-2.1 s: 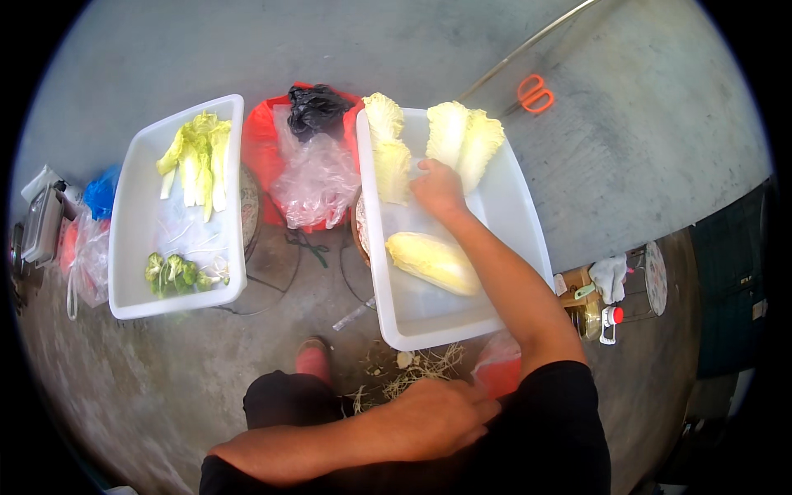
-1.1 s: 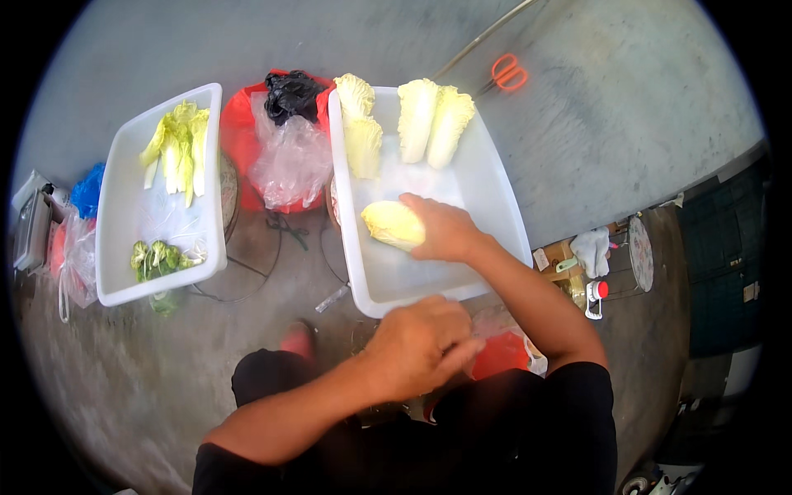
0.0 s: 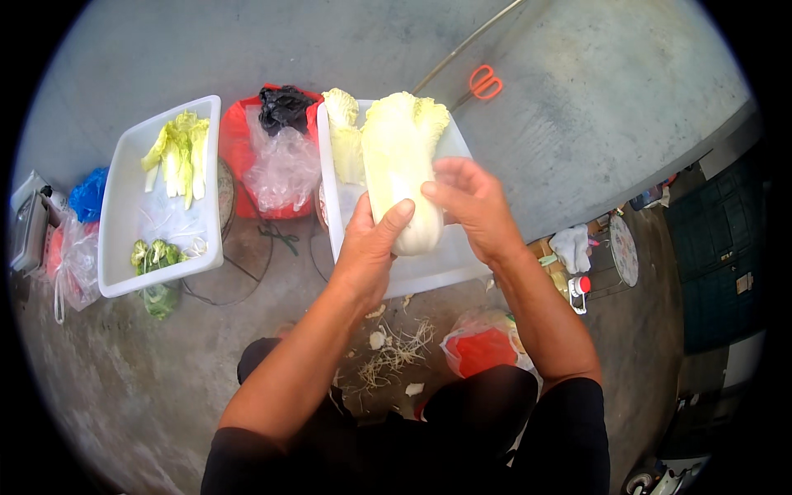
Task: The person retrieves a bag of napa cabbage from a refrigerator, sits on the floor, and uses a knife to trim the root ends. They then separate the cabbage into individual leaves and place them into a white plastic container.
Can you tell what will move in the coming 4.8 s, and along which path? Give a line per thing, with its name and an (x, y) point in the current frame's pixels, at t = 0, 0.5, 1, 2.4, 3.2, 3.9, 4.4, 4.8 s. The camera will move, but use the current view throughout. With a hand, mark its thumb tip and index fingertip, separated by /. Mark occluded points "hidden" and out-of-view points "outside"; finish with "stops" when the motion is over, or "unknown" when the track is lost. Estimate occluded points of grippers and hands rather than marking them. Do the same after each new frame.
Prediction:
napa cabbage head: (401, 179) (399, 173) (399, 168) (429, 207) (392, 173) (419, 228) (524, 326) (552, 368)
left hand: (410, 198)/(400, 183) (419, 210)/(393, 177) (420, 215)/(382, 181) (417, 243)/(409, 196) (357, 170)/(398, 173) (382, 185)/(444, 217) (494, 301)/(469, 329) (537, 276)/(546, 259)
right hand: (428, 186)/(431, 171) (429, 186)/(431, 176) (427, 189)/(428, 178) (503, 176)/(505, 156) (434, 207)/(434, 196) (445, 267)/(430, 188) (577, 320)/(540, 285) (597, 361)/(567, 334)

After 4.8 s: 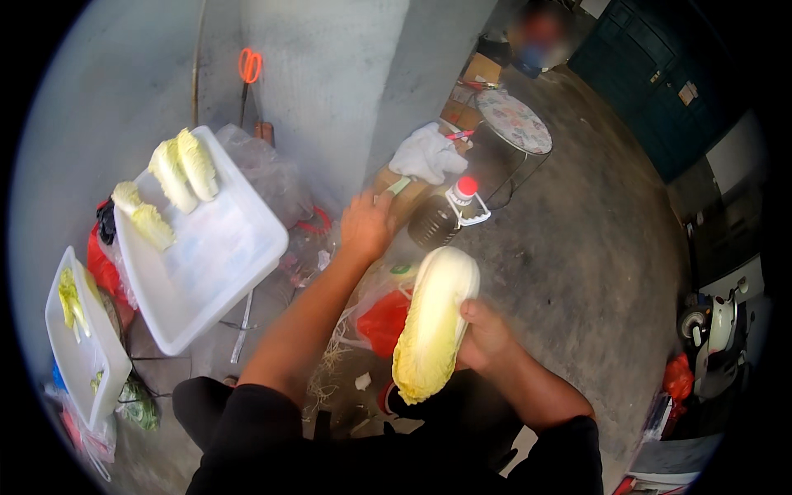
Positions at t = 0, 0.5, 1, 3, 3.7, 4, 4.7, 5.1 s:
napa cabbage head: (434, 324) (428, 318) (414, 341) (354, 394) (358, 388) (372, 376) (388, 372) (421, 379)
knife with pale green handle: (396, 188) (384, 209) (348, 279) (348, 389) (347, 379) (378, 383) (328, 330) (344, 304)
left hand: (390, 215)/(388, 192) (369, 229)/(369, 217) (340, 300)/(331, 284) (300, 394)/(303, 384) (308, 384)/(308, 378) (330, 387)/(332, 378) (306, 356)/(306, 349) (330, 325)/(329, 304)
right hand: (466, 306)/(418, 281) (445, 291)/(405, 279) (430, 323)/(390, 290) (346, 421)/(336, 370) (355, 418)/(344, 363) (368, 403)/(363, 353) (380, 396)/(383, 344) (426, 382)/(400, 336)

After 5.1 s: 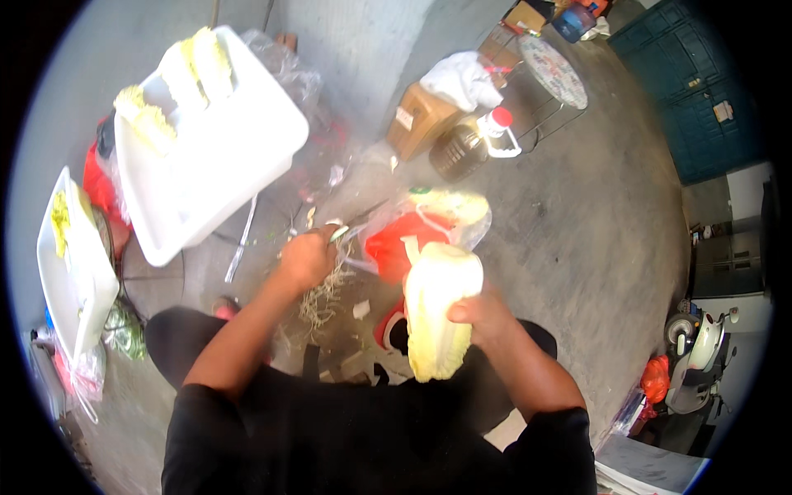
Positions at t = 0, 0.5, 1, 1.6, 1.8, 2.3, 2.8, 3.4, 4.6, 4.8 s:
napa cabbage head: (439, 309) (523, 270) (522, 266) (446, 311) (413, 263) (233, 197) (194, 189) (89, 212) (86, 223) (92, 220)
knife with pale green handle: (355, 222) (416, 114) (424, 111) stops
curved cabbage leaf: hidden hidden hidden hidden hidden hidden hidden (35, 163) (75, 136) (80, 128)
left hand: (338, 242)/(338, 220) (406, 129)/(407, 114) (481, 165)/(482, 155) (346, 241)/(343, 238) (314, 255)/(318, 256) (186, 198)/(260, 169) (169, 207)/(201, 161) (66, 220)/(92, 189) (63, 233)/(95, 200) (68, 233)/(97, 200)
right hand: (449, 312)/(419, 258) (574, 239)/(502, 205) (561, 218)/(499, 214) (477, 238)/(398, 237) (482, 213)/(413, 153) (280, 270)/(282, 169) (223, 209)/(234, 165) (182, 87)/(188, 60) (175, 113)/(175, 92) (173, 118)/(170, 94)

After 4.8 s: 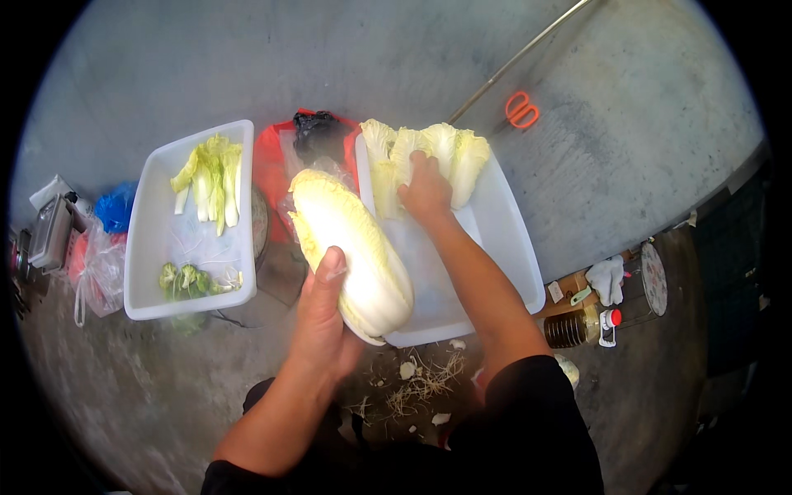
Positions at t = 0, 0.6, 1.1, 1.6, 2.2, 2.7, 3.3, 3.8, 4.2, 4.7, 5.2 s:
curved cabbage leaf: (407, 157) (409, 166) (409, 166) (409, 166) (409, 166) (409, 166) (406, 159) (400, 165) (390, 162) stops
left hand: (321, 249)/(352, 231) (321, 256)/(357, 242) (321, 257)/(357, 246) (319, 254)/(358, 246) (327, 264)/(363, 250) (324, 261)/(363, 251) (308, 263)/(351, 252) (315, 264)/(353, 254) unknown
right hand: (403, 186)/(412, 161) (443, 143)/(453, 125) (435, 153)/(436, 133) (472, 150)/(485, 133) (442, 182)/(452, 178) (427, 184)/(432, 169) (424, 174)/(424, 170) (423, 173)/(429, 159) (404, 175)/(407, 165) (383, 177)/(396, 164) (379, 182)/(393, 172)

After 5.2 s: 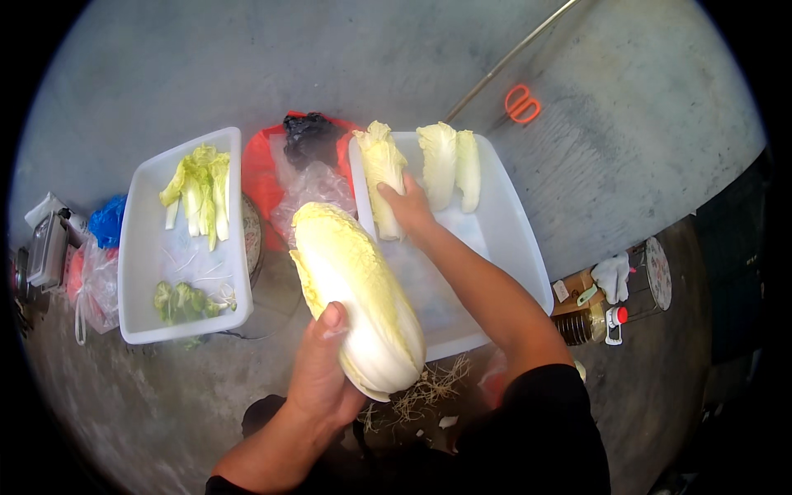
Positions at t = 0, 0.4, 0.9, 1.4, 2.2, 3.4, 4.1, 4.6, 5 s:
napa cabbage head: (360, 299) (364, 301) (366, 303) (360, 293) (463, 288) (448, 302) stops
small bunch of cabbage leaves: (382, 178) (390, 179) (387, 181) (395, 177) (619, 286) (470, 198) (388, 172) (388, 179) (388, 179)
curved cabbage leaf: (390, 178) (395, 179) (392, 181) (403, 179) (601, 286) (469, 196) (392, 174) (391, 182) (391, 182)
left hand: (327, 301)/(363, 276) (329, 306)/(366, 280) (336, 309)/(372, 284) (347, 299)/(369, 279) (455, 303)/(453, 264) (523, 410)/(500, 406) (493, 410)/(479, 399) (497, 414)/(482, 407) (495, 416)/(482, 408)
right hand: (380, 186)/(394, 174) (386, 190)/(398, 179) (382, 188)/(393, 174) (402, 187)/(401, 171) (596, 315)/(591, 255) (474, 213)/(462, 183) (378, 182)/(388, 173) (475, 169)/(481, 159) (482, 171)/(491, 149)

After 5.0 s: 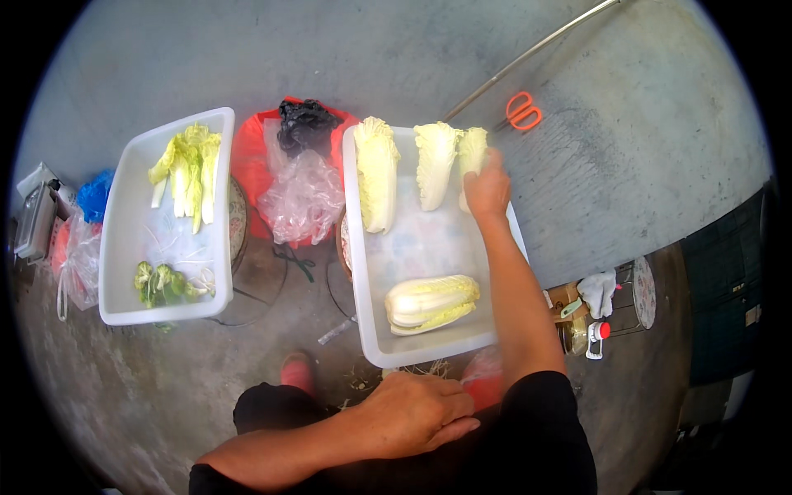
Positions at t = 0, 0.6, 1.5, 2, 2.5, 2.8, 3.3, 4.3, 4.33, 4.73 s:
broad cabbage leaf: (434, 165) (430, 160) (410, 164) (410, 162) (408, 164) (411, 166) (406, 171) (406, 170) (406, 171) (405, 164)
narrow cabbage leaf: (471, 161) (446, 166) (419, 169) (419, 165) (419, 161) (421, 163) (416, 169) (416, 169) (415, 170) (415, 160)
right hand: (475, 174)/(486, 152) (445, 176)/(452, 157) (408, 184)/(418, 148) (409, 179)/(426, 162) (414, 175)/(421, 158) (417, 177)/(414, 158) (413, 183)/(414, 165) (405, 187)/(411, 166) (405, 187)/(413, 167) (403, 195)/(417, 178)

